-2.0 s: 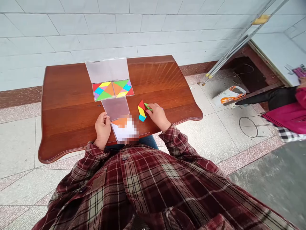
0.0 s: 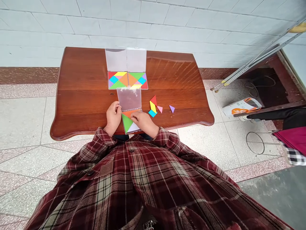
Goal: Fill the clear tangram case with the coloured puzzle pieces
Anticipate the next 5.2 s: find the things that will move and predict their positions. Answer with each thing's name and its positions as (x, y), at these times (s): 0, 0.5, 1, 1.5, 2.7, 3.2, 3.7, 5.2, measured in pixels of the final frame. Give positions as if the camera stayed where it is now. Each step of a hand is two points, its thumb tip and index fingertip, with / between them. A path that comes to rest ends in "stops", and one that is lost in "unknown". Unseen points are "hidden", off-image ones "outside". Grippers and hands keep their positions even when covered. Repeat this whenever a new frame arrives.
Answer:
red triangle: (154, 100) (154, 100) (155, 97) (154, 94) (141, 124) (143, 127) stops
right hand: (133, 118)/(132, 121) (134, 122)/(132, 120) (150, 99)/(156, 97) (149, 97)/(155, 92) (143, 123)/(140, 127) (144, 125)/(140, 128) (157, 106)/(155, 108) (158, 103)/(155, 103)

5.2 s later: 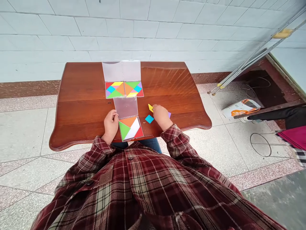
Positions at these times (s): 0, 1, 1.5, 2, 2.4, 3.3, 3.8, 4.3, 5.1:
yellow parallelogram: (151, 108) (145, 109) (132, 135) (130, 137) stops
right hand: (154, 109)/(152, 110) (148, 112)/(145, 109) (134, 131)/(131, 134) (131, 131)/(130, 134) (133, 131)/(130, 133) (133, 137)/(131, 136) (134, 137)/(132, 134) (130, 138)/(130, 134) (134, 134)/(133, 135)

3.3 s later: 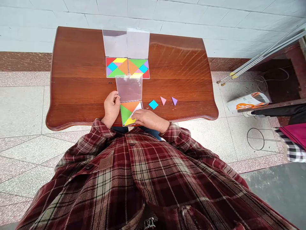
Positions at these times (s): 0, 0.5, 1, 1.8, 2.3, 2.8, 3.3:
blue square: (153, 104) (153, 104) (153, 104) (153, 104) (153, 104) (148, 105) (136, 111)
right hand: (134, 122)/(131, 121) (134, 122)/(133, 120) (130, 123)/(131, 119) (135, 119)/(134, 120) (156, 102)/(155, 102) (147, 108)/(149, 104) (136, 115)/(138, 108)

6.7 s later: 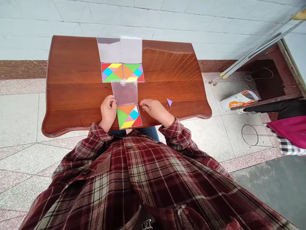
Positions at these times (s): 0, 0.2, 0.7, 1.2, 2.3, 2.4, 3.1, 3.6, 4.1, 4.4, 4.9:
clear tangram case with hinged lid: (127, 105) (126, 105) (126, 105) (127, 105) (127, 105) (127, 105) (127, 105) (127, 105) (127, 107) (110, 99) (81, 70)
large orange triangle: (128, 109) (128, 109) (128, 109) (128, 109) (128, 109) (128, 109) (128, 109) (128, 109) (128, 109) (112, 102) (81, 71)
large green triangle: (122, 118) (122, 118) (122, 118) (122, 118) (122, 118) (122, 118) (122, 118) (122, 118) (122, 118) (107, 111) (77, 81)
red triangle: (138, 122) (138, 122) (138, 122) (138, 122) (138, 122) (138, 122) (138, 122) (138, 122) (138, 122) (125, 113) (95, 82)
yellow parallelogram: (128, 125) (128, 125) (128, 125) (128, 125) (128, 125) (128, 125) (128, 125) (128, 125) (128, 125) (115, 117) (84, 86)
blue square: (134, 114) (134, 114) (134, 114) (134, 114) (134, 114) (134, 114) (134, 114) (134, 114) (134, 114) (120, 107) (90, 76)
small pink triangle: (129, 119) (129, 119) (129, 119) (129, 119) (129, 119) (129, 119) (129, 119) (129, 119) (129, 119) (116, 112) (85, 81)
small purple triangle: (169, 102) (169, 101) (169, 103) (139, 109) (137, 109) (136, 109) (136, 108) (137, 109) (137, 109) (121, 100) (91, 71)
left hand: (115, 102)/(116, 100) (114, 102)/(115, 99) (114, 102)/(114, 98) (115, 102)/(115, 100) (115, 102)/(116, 100) (115, 102)/(116, 100) (115, 102)/(116, 100) (114, 103)/(115, 100) (116, 103)/(117, 100) (97, 96)/(96, 94) (65, 68)/(67, 65)
right hand: (144, 106)/(140, 107) (169, 99)/(166, 99) (168, 104)/(171, 103) (141, 108)/(140, 108) (138, 111)/(137, 111) (138, 110)/(137, 111) (138, 116)/(137, 113) (139, 114)/(138, 111) (137, 103)/(136, 105) (138, 104)/(137, 104) (139, 105)/(137, 107)

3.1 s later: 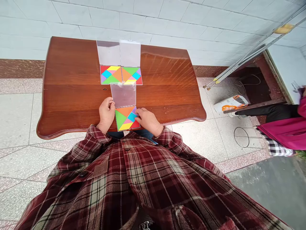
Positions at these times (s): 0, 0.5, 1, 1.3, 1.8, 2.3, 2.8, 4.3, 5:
clear tangram case with hinged lid: (125, 107) (125, 107) (125, 109) (109, 101) (80, 71) (86, 69) (93, 70) (109, 63) (109, 63)
large orange triangle: (126, 112) (126, 112) (126, 112) (111, 104) (80, 73) (86, 70) (93, 71) (109, 67) (109, 67)
large green triangle: (120, 119) (120, 119) (120, 119) (106, 112) (76, 82) (80, 77) (87, 78) (103, 72) (103, 72)
red triangle: (136, 125) (136, 125) (136, 125) (124, 115) (94, 84) (96, 83) (102, 84) (118, 78) (118, 78)
yellow parallelogram: (126, 127) (126, 127) (126, 127) (113, 119) (82, 87) (84, 84) (91, 84) (107, 79) (107, 79)
blue square: (132, 117) (132, 117) (132, 117) (119, 109) (88, 78) (92, 76) (99, 77) (115, 72) (115, 72)
small pink triangle: (128, 121) (128, 121) (128, 121) (114, 113) (83, 82) (87, 79) (93, 81) (110, 75) (110, 75)
small purple triangle: (135, 111) (135, 112) (135, 112) (120, 102) (90, 73) (96, 71) (102, 73) (118, 68) (118, 68)
clear tangram case with hinged lid: (131, 67) (131, 67) (131, 67) (131, 67) (131, 67) (131, 67) (131, 67) (147, 71) (142, 97)
blue square: (136, 76) (136, 76) (136, 76) (136, 76) (136, 76) (136, 76) (136, 76) (152, 79) (148, 108)
yellow parallelogram: (130, 82) (130, 82) (130, 82) (130, 82) (130, 82) (130, 82) (130, 82) (146, 84) (141, 114)
left hand: (113, 104)/(114, 102) (112, 105)/(113, 102) (114, 105)/(115, 102) (95, 98)/(95, 95) (63, 69)/(65, 66) (72, 62)/(73, 60) (80, 63)/(80, 61) (116, 96)/(119, 96) (120, 99)/(121, 97)
right hand: (136, 118)/(135, 115) (138, 116)/(136, 113) (135, 105)/(134, 107) (136, 106)/(135, 106) (137, 107)/(135, 109) (138, 108)/(135, 110) (137, 108)/(135, 110) (155, 64)/(155, 64) (149, 91)/(152, 92)

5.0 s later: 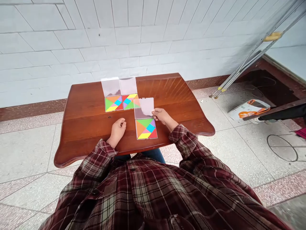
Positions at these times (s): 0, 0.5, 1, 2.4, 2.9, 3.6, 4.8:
clear tangram case with hinged lid: (144, 118) (130, 124) (132, 125) stops
blue square: (151, 128) (137, 133) (139, 133) (153, 125) stops
yellow parallelogram: (144, 136) (132, 143) (132, 145) (132, 145) (132, 145) (132, 145) (135, 137)
left hand: (124, 123)/(125, 121) (121, 124)/(122, 124) (123, 125)/(123, 128) stops
right hand: (149, 113)/(152, 113) (140, 119)/(138, 115) (145, 139)/(142, 133) (154, 126)/(154, 122) (135, 144)/(135, 136) (138, 138)/(138, 140) (140, 138)/(143, 137)

